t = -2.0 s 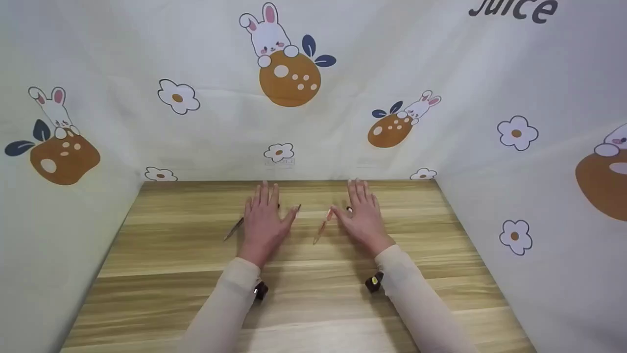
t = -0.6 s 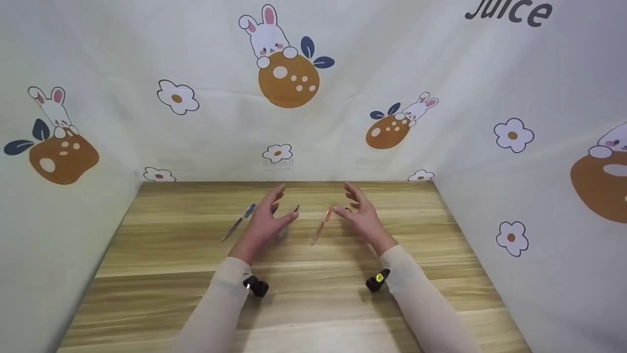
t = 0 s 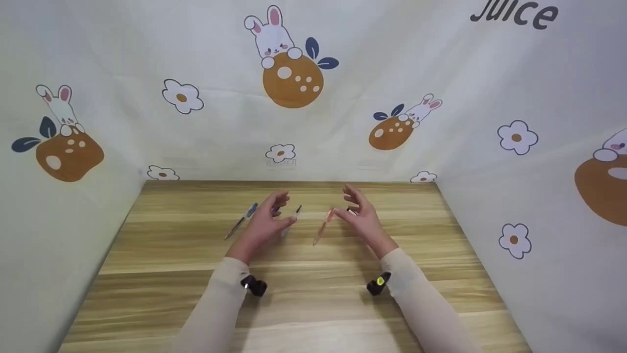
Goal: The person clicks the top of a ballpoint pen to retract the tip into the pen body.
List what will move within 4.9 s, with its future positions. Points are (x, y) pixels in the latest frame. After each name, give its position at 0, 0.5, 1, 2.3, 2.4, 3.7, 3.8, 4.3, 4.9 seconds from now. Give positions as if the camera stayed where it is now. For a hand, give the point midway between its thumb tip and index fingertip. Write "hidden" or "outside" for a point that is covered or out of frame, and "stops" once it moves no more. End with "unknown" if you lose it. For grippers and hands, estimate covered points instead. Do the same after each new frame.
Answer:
left hand: (288, 209) (286, 211) (274, 216) (246, 218) (243, 219) (231, 224) stops
right hand: (336, 200) (333, 204) (324, 205) (293, 205) (290, 205) (267, 207) (266, 207) (259, 208) (259, 209)

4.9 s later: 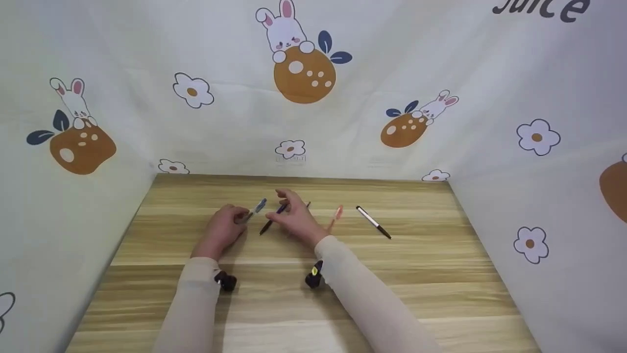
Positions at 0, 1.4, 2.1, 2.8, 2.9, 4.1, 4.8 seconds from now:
clear pen with light blue clip: (251, 215) (255, 212) (260, 209) (266, 207) (266, 207) (270, 206) (282, 207)
left hand: (244, 222) (248, 220) (254, 219) (257, 218) (258, 218) (263, 217) (276, 218)
right hand: (268, 205) (274, 204) (272, 198) (273, 197) (272, 196) (271, 193) (282, 191)

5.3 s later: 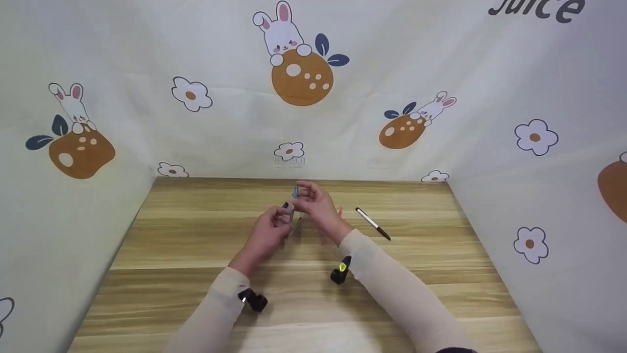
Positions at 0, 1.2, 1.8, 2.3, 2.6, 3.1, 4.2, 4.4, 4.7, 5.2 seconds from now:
clear pen with light blue clip: (292, 210) (316, 216) (322, 219) (325, 220) (326, 220) (326, 221) (321, 217) (319, 216) (314, 214) (305, 212)
left hand: (287, 223) (311, 232) (318, 234) (321, 235) (322, 235) (322, 235) (317, 231) (314, 230) (308, 227) (298, 223)
right hand: (290, 195) (311, 202) (317, 203) (321, 204) (321, 206) (320, 207) (318, 202) (316, 201) (312, 199) (305, 197)

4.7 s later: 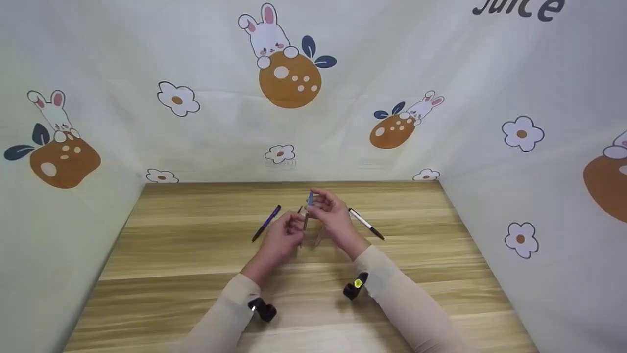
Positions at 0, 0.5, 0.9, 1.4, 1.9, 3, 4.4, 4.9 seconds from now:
clear pen with light blue clip: (307, 217) (298, 215) (292, 216) (283, 214) (276, 214) (257, 214) (244, 214) (242, 215)
left hand: (301, 230) (291, 226) (285, 228) (275, 227) (268, 226) (249, 224) (236, 219) (234, 220)
right hand: (304, 202) (297, 200) (292, 201) (283, 202) (278, 202) (271, 202) stops

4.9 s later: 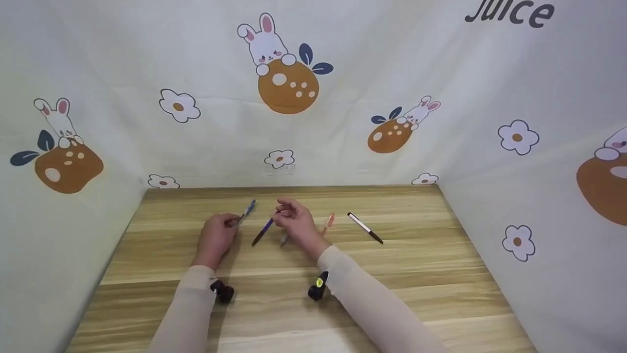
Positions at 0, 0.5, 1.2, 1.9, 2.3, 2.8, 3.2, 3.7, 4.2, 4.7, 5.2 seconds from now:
left hand: (234, 224) (234, 226) (232, 227) (232, 225) (239, 225) (251, 227) (256, 229) (263, 231) stops
right hand: (271, 211) (272, 212) (273, 212) (276, 213) (280, 215) (285, 221) (290, 222) stops

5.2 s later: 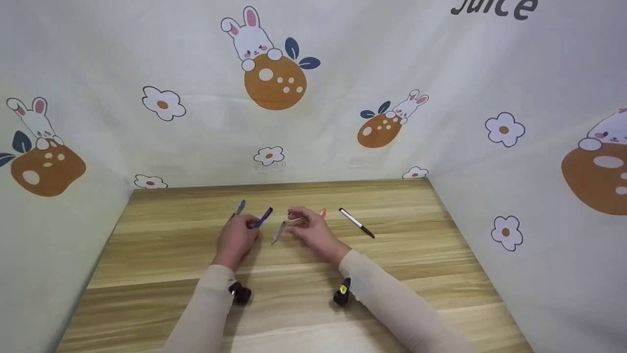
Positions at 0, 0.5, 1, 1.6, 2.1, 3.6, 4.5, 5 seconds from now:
dark blue pen with black grip: (258, 225) (262, 218) (273, 215) (281, 215) (284, 216) (297, 225) (304, 228) (304, 227)
left hand: (255, 229) (258, 223) (268, 222) (277, 222) (279, 222) (293, 230) (302, 235) (302, 234)
right hand: (284, 223) (286, 216) (288, 209) (291, 204) (287, 202) (293, 205) (297, 209) (298, 209)

